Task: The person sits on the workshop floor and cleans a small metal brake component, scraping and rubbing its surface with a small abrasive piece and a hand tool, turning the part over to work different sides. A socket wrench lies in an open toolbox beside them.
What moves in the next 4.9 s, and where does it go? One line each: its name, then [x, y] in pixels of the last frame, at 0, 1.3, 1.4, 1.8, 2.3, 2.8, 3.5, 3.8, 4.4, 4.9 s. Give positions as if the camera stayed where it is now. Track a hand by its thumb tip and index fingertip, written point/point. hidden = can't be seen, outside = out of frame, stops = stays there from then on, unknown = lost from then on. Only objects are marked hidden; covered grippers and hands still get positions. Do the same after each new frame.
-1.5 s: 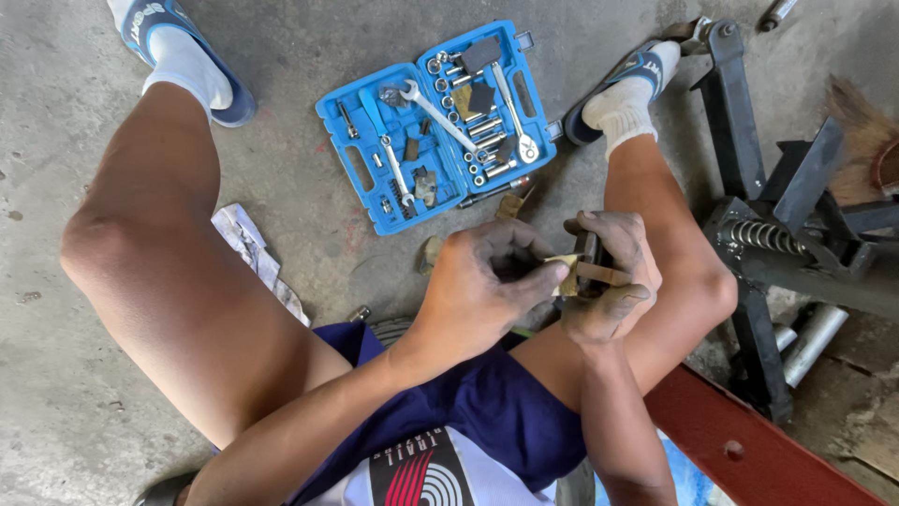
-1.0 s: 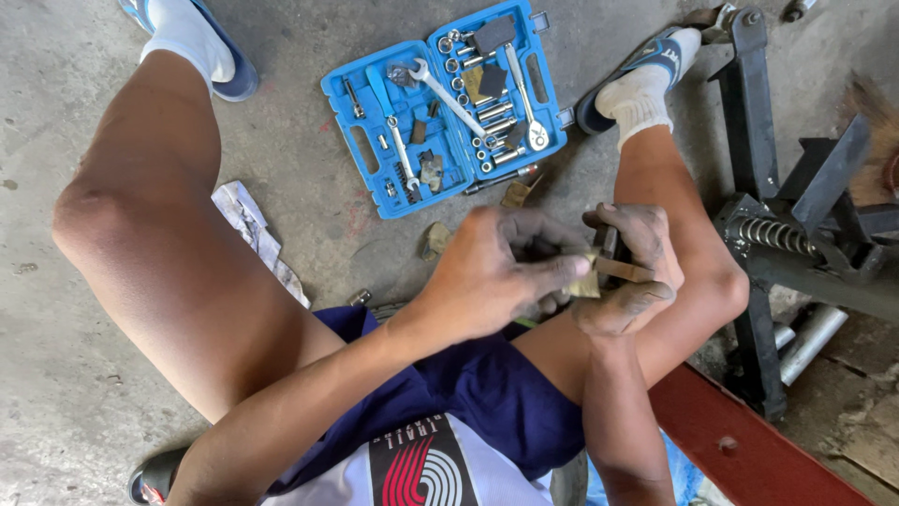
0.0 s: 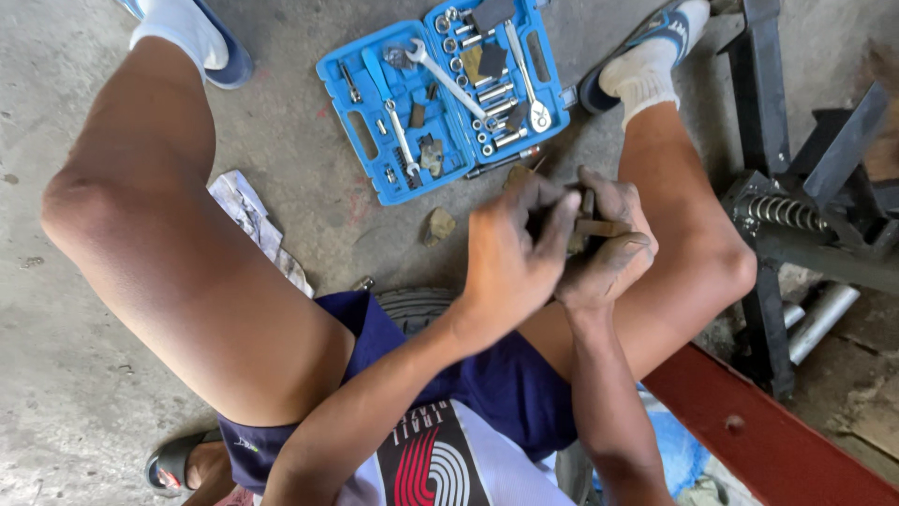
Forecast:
dark brake pad with metal clip: [590, 221] [549, 205] [555, 189] [557, 232] [564, 252] [560, 314] [546, 269] [541, 264] [546, 263] [540, 243]
small folded piece of sandpaper: [576, 239] hidden hidden [509, 197] [471, 216] [431, 235] [485, 259] [506, 269] [515, 266] [509, 249]
left hand: [572, 200]/[563, 208] [533, 178]/[526, 185] [534, 197]/[529, 206] [502, 204]/[498, 201] [523, 243]/[531, 221] [431, 237]/[428, 220] [514, 302]/[539, 278] [507, 265]/[502, 245] [515, 263]/[510, 229] [511, 234]/[511, 233]
right hand: [632, 235]/[584, 171] [582, 205]/[558, 152] [577, 171]/[571, 177] [630, 193]/[551, 169] [631, 214]/[553, 187] [643, 299]/[535, 268] [614, 251]/[529, 227] [597, 268]/[532, 218] [575, 275]/[552, 209] [553, 250]/[547, 200]

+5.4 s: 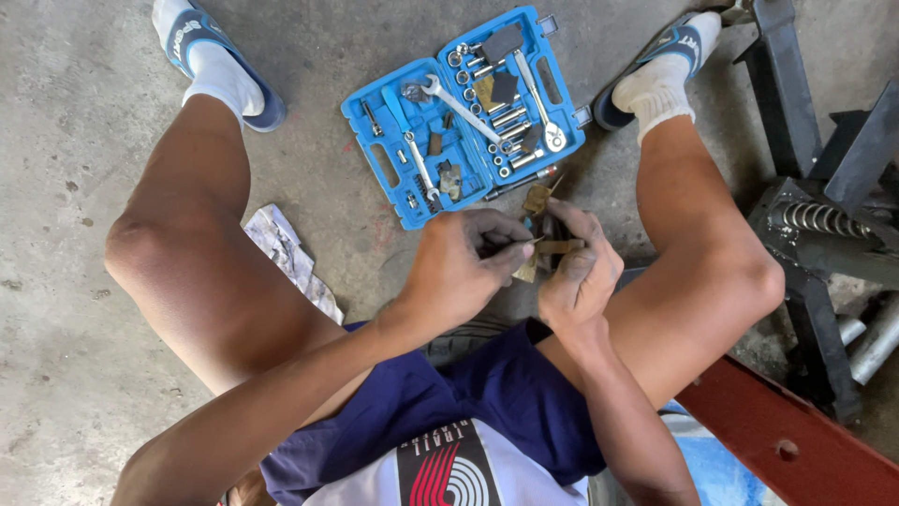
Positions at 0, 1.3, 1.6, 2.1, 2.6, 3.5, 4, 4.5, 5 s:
dark brake pad with metal clip: [553, 243] [546, 244] [539, 245] [541, 233] [523, 234] [552, 199] [569, 278] [556, 260] [543, 248]
small folded piece of sandpaper: [527, 263] [523, 248] [514, 258] [520, 241] [506, 232] [532, 298] [533, 295] [534, 292] [536, 288]
left hand: [526, 247]/[523, 240] [527, 231]/[530, 227] [514, 234]/[512, 224] [519, 223]/[519, 219] [510, 213]/[518, 210] [535, 283]/[537, 281] [517, 284]/[532, 257] [528, 315]/[557, 287] [527, 272]/[522, 260]
right hand: [581, 247]/[556, 203] [575, 248]/[553, 204] [561, 247]/[541, 203] [559, 225]/[544, 193] [546, 226]/[532, 195] [578, 188]/[558, 166] [627, 229]/[554, 225] [604, 241]/[532, 225] [592, 246]/[536, 213]

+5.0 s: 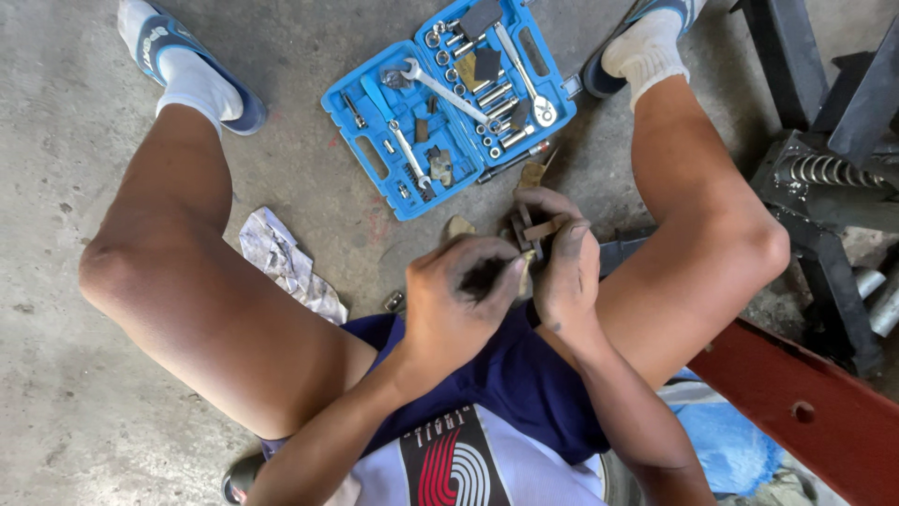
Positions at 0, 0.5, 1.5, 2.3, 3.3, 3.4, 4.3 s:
dark brake pad with metal clip: [531, 232] [551, 216] [527, 214] [524, 225] [494, 221] [498, 208] [495, 223]
small folded piece of sandpaper: [525, 274] [532, 241] [505, 219] [508, 227] [481, 215] [488, 220] [486, 211]
left hand: [515, 259]/[508, 246] [531, 222]/[530, 217] [499, 205]/[501, 205] [506, 206]/[507, 204] [476, 201]/[479, 198] [482, 207]/[482, 204] [477, 208]/[479, 209]
right hand: [580, 226]/[523, 195] [583, 215]/[551, 180] [544, 207]/[528, 180] [539, 222]/[524, 188] [514, 207]/[497, 184] [521, 193]/[504, 176] [509, 214]/[494, 192]

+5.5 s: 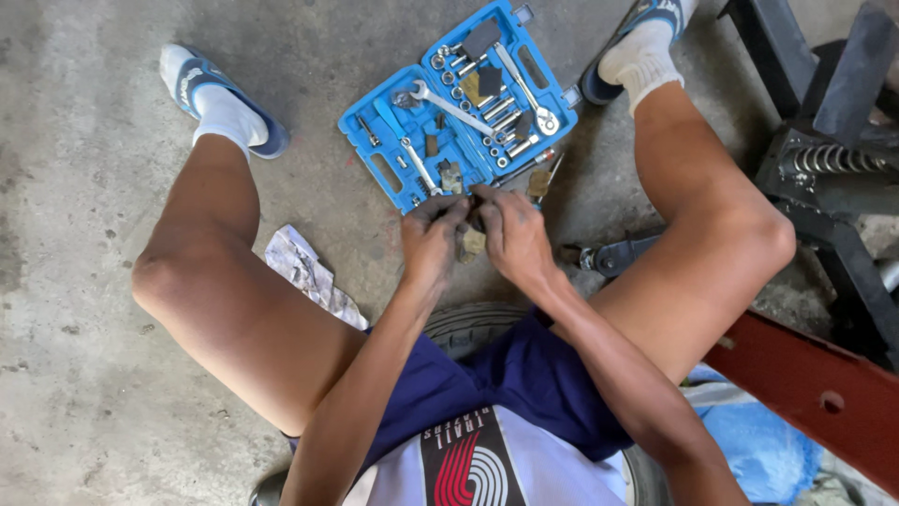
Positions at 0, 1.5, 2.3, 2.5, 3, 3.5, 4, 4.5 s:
dark brake pad with metal clip: [476, 214] [540, 248] [530, 233] [540, 235] [530, 228] [527, 227] [542, 227] [526, 239]
left hand: [463, 201]/[468, 201] [505, 267]/[525, 231] [517, 216]/[522, 202] [536, 211]/[535, 205] [517, 217]/[518, 205] [513, 217]/[511, 213] [501, 204]/[504, 196] [527, 202]/[522, 195]
right hand: [489, 204]/[478, 185] [568, 192]/[524, 216] [556, 207]/[528, 217] [564, 208]/[541, 225] [554, 209]/[543, 226] [547, 211]/[537, 226] [575, 206]/[536, 210] [543, 223]/[531, 232]

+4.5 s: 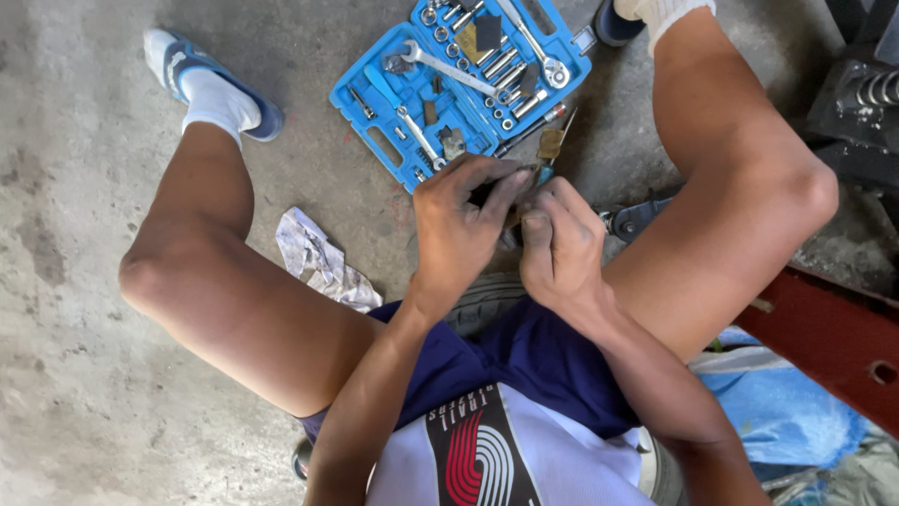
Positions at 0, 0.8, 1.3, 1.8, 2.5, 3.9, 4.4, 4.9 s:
dark brake pad with metal clip: [517, 219] [520, 240] [517, 259] [536, 245] [538, 257] [502, 255] [424, 199] [430, 200]
small folded piece of sandpaper: [504, 198] [516, 206] [522, 215] [528, 225] [527, 234] [475, 209] hidden hidden
left hand: [516, 178]/[511, 169] [505, 214]/[504, 212] [502, 248]/[497, 233] [524, 230]/[519, 224] [525, 239]/[520, 225] [497, 210]/[528, 204] [400, 177]/[425, 185] [366, 142]/[383, 150]
right hand: [533, 201]/[524, 210] [493, 246]/[516, 216] [482, 265]/[500, 228] [501, 251]/[516, 217] [501, 255]/[514, 225] [497, 334]/[495, 212] [440, 218]/[451, 190] [386, 160]/[386, 147]

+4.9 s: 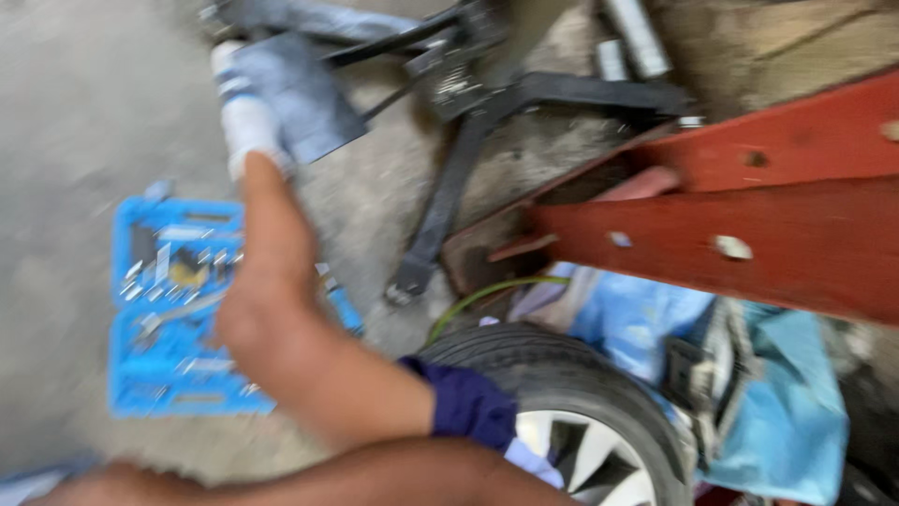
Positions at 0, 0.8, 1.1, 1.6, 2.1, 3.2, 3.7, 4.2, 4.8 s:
dark brake pad with metal clip: [222, 440] [208, 450] [188, 459] [161, 473] outside [215, 452] [241, 448] [250, 436] [252, 433]
small folded piece of sandpaper: hidden [199, 452] [215, 472] [213, 420] [209, 447] [237, 434] [236, 454] [231, 449] [230, 442]
left hand: [142, 442]/[168, 429] [151, 456]/[172, 436] [132, 477]/[163, 445] outside/[128, 441] outside/[116, 491] [158, 472]/[221, 424] [188, 451]/[242, 433] [202, 431]/[245, 427] [202, 433]/[244, 419]
right hand: outside [207, 461]/[216, 451] [218, 468]/[211, 458] [215, 425]/[203, 418] [202, 438]/[193, 432] [238, 429]/[229, 424] [229, 444]/[229, 443] [225, 443]/[225, 440] [225, 434]/[229, 431]

